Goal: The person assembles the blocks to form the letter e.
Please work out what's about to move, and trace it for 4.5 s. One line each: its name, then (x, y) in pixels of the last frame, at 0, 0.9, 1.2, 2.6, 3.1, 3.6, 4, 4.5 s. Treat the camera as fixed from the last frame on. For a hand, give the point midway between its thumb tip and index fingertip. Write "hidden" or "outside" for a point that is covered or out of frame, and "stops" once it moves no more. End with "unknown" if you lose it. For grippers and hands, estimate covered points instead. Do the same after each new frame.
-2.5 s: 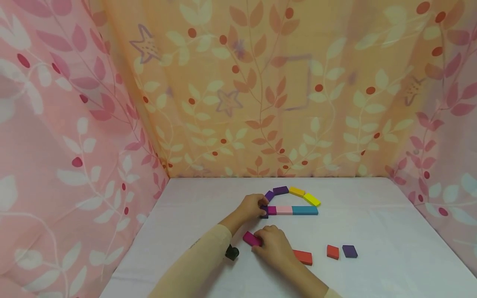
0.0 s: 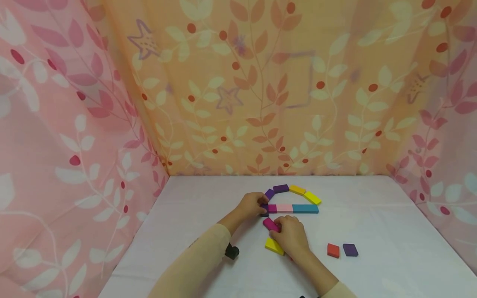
left hand: (267, 208) (267, 208) (267, 208) (268, 210) (267, 217) stops
right hand: (271, 230) (269, 230) (269, 230) (268, 229) (269, 229) (272, 226) (273, 236) (273, 248)

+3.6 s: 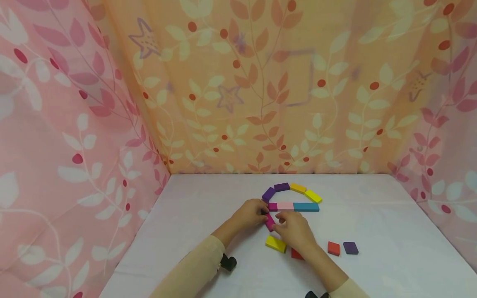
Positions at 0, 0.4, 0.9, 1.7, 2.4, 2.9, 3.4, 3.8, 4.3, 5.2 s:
yellow rectangular block: (276, 244) (276, 244) (275, 243) (275, 243) (276, 242) (280, 237) (284, 233) stops
right hand: (273, 224) (273, 234) (273, 246) (274, 247) (275, 246) (278, 241) (282, 237) stops

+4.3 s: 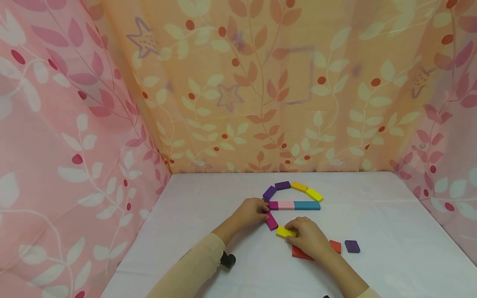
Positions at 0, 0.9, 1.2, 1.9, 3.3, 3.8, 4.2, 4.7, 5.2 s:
left hand: (269, 215) (269, 215) (269, 215) (269, 215) (278, 230) stops
right hand: (284, 236) (284, 236) (284, 237) (284, 236) (284, 236) (284, 236) (285, 235) (293, 235) (296, 249)

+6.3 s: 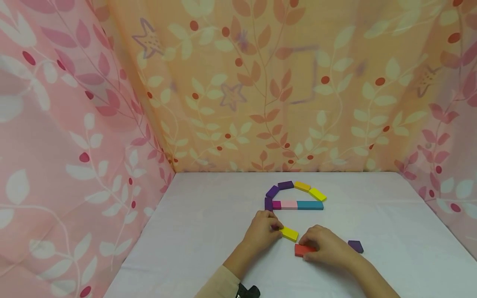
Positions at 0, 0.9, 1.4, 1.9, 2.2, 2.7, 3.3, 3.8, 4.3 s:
red rectangular block: (304, 251) (309, 243) (309, 240) stops
left hand: (282, 232) (282, 232) (282, 231) (282, 231) (282, 231) (282, 231) (283, 231) (296, 235) (302, 240)
right hand: (300, 254) (304, 247) (304, 243) (303, 242) (303, 241) (303, 242) (303, 241) (304, 241) (308, 238)

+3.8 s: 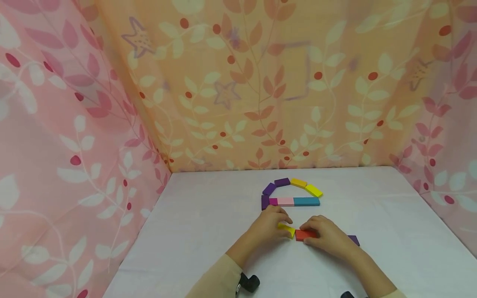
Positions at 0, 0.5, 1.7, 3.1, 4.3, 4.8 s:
small red square block: hidden hidden (334, 241) (324, 237) stops
left hand: (292, 232) (299, 237) stops
right hand: (301, 238) (304, 235) (329, 239) (322, 241) (321, 239) (344, 240)

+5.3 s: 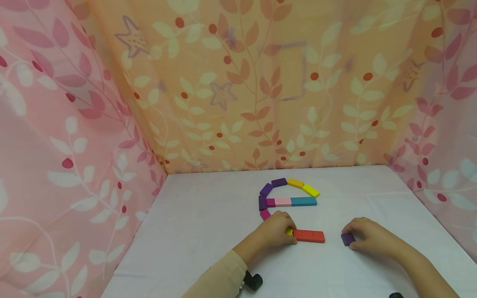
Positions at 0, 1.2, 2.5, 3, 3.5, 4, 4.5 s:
small purple square block: (348, 239) (333, 237) stops
right hand: (347, 244) (331, 242) (325, 241) stops

